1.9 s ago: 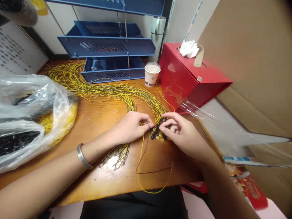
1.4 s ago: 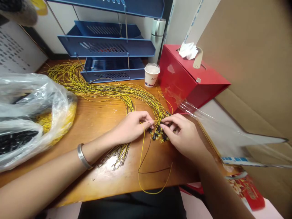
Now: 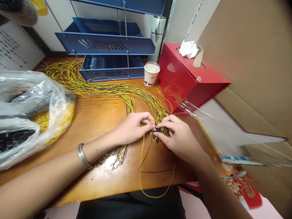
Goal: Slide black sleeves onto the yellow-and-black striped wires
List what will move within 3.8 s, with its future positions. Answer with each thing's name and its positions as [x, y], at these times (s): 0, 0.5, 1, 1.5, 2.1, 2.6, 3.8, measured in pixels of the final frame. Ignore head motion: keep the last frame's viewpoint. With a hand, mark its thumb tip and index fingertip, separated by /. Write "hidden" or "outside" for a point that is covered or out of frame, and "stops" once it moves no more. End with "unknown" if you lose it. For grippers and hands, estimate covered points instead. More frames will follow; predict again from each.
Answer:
right hand: [156, 133]/[155, 130] [160, 129]/[157, 123] [165, 130]/[161, 126] [164, 134]/[164, 130] [160, 134]/[160, 132] [162, 125]/[161, 125] [162, 136]/[167, 141]

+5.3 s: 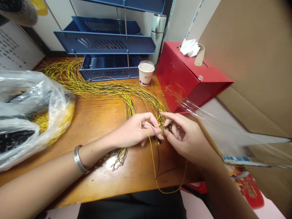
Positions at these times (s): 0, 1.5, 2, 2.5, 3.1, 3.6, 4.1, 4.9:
loose yellow and black wire pair with black sleeve: [151, 146] [130, 144] [128, 156] stops
striped wire with black-sleeved end: hidden hidden hidden [160, 123] [165, 122] [149, 123] stops
left hand: [164, 131]/[157, 129] [131, 116]/[133, 112] [120, 118]/[134, 113] [154, 123]/[156, 126] [157, 123]/[154, 127] [144, 124]/[144, 122] [33, 126]/[41, 126] [67, 116]/[68, 110]
right hand: [167, 131]/[160, 116] [162, 128]/[162, 125] [159, 125]/[153, 123] [165, 123]/[169, 128] [168, 123]/[166, 124] [151, 124]/[147, 124] stops

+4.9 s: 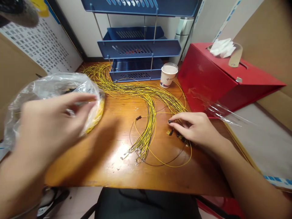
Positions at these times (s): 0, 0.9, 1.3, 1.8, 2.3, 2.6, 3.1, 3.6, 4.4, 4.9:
small yellow plastic cap: [97, 101] [164, 118] [164, 119] [165, 119] [167, 117] [167, 116] [166, 116] [166, 116] [165, 115] [168, 114]
striped wire with black-sleeved end: [170, 122] [169, 118] [168, 118] [168, 119] [170, 116] [169, 116] [168, 117] [169, 116] [168, 116] [171, 114]
left hand: [105, 109]/[106, 105] [164, 121]/[165, 118] [164, 122]/[165, 117] [165, 123]/[165, 121] [166, 120]/[167, 116] [168, 118]/[168, 116] [167, 117]/[168, 118] [171, 120]/[167, 117] [169, 119]/[168, 117] [167, 120]/[168, 114]
right hand: [172, 124]/[170, 124] [172, 120]/[168, 119] [171, 119]/[168, 118] [172, 120]/[167, 120] [174, 118]/[168, 118] [174, 119]/[168, 119] [173, 121]/[168, 119] [174, 119]/[169, 118] [173, 120]/[168, 118] [175, 117]/[169, 114]

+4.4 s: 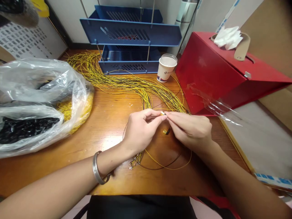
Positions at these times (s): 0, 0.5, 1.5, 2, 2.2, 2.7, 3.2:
small yellow plastic cap: [162, 113] [166, 113] [164, 114] [163, 114] [163, 115] [168, 113] [167, 113]
right hand: [171, 119]/[165, 117] [173, 115]/[167, 112] [167, 118]/[162, 113] [169, 117]/[161, 113] [169, 117]/[161, 112] [170, 115]/[163, 109] [169, 116]/[162, 110]

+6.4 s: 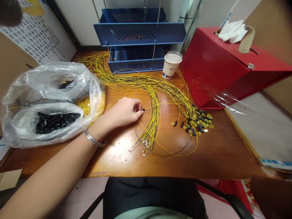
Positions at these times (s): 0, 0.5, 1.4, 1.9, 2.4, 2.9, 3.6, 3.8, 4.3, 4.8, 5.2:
loose yellow and black wire pair with black sleeve: [145, 131] [146, 125] [155, 109] [153, 105] [154, 102] [154, 108] [148, 96] [149, 95] [148, 97] [148, 97] [150, 110]
left hand: [144, 112]/[139, 114] [152, 106]/[148, 106] [155, 106]/[155, 113] [156, 107]/[155, 110] [152, 101]/[154, 106] [156, 105]/[152, 113] [140, 90]/[139, 99] [137, 88]/[142, 97] [147, 124]/[153, 121] [105, 79]/[121, 101] [127, 76]/[145, 86]

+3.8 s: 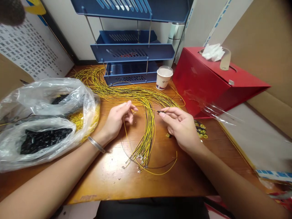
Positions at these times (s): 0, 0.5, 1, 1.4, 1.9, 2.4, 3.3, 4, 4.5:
loose yellow and black wire pair with black sleeve: [142, 109] [142, 111] [141, 111] [144, 124] [145, 112] [148, 121] [150, 116] [148, 113] [149, 117]
left hand: [131, 102]/[136, 110] [140, 140]/[146, 136] [100, 94]/[115, 116] [120, 92]/[139, 101] [134, 121]/[143, 135] [148, 121]/[141, 138] [148, 119]/[146, 130] [146, 114]/[148, 115] [148, 114]/[148, 117]
right hand: [160, 114]/[160, 112] [160, 115]/[156, 114] [159, 116]/[157, 113] [155, 118]/[155, 116] [158, 115]/[163, 115] [151, 121]/[155, 120] [155, 117]/[156, 117] unknown

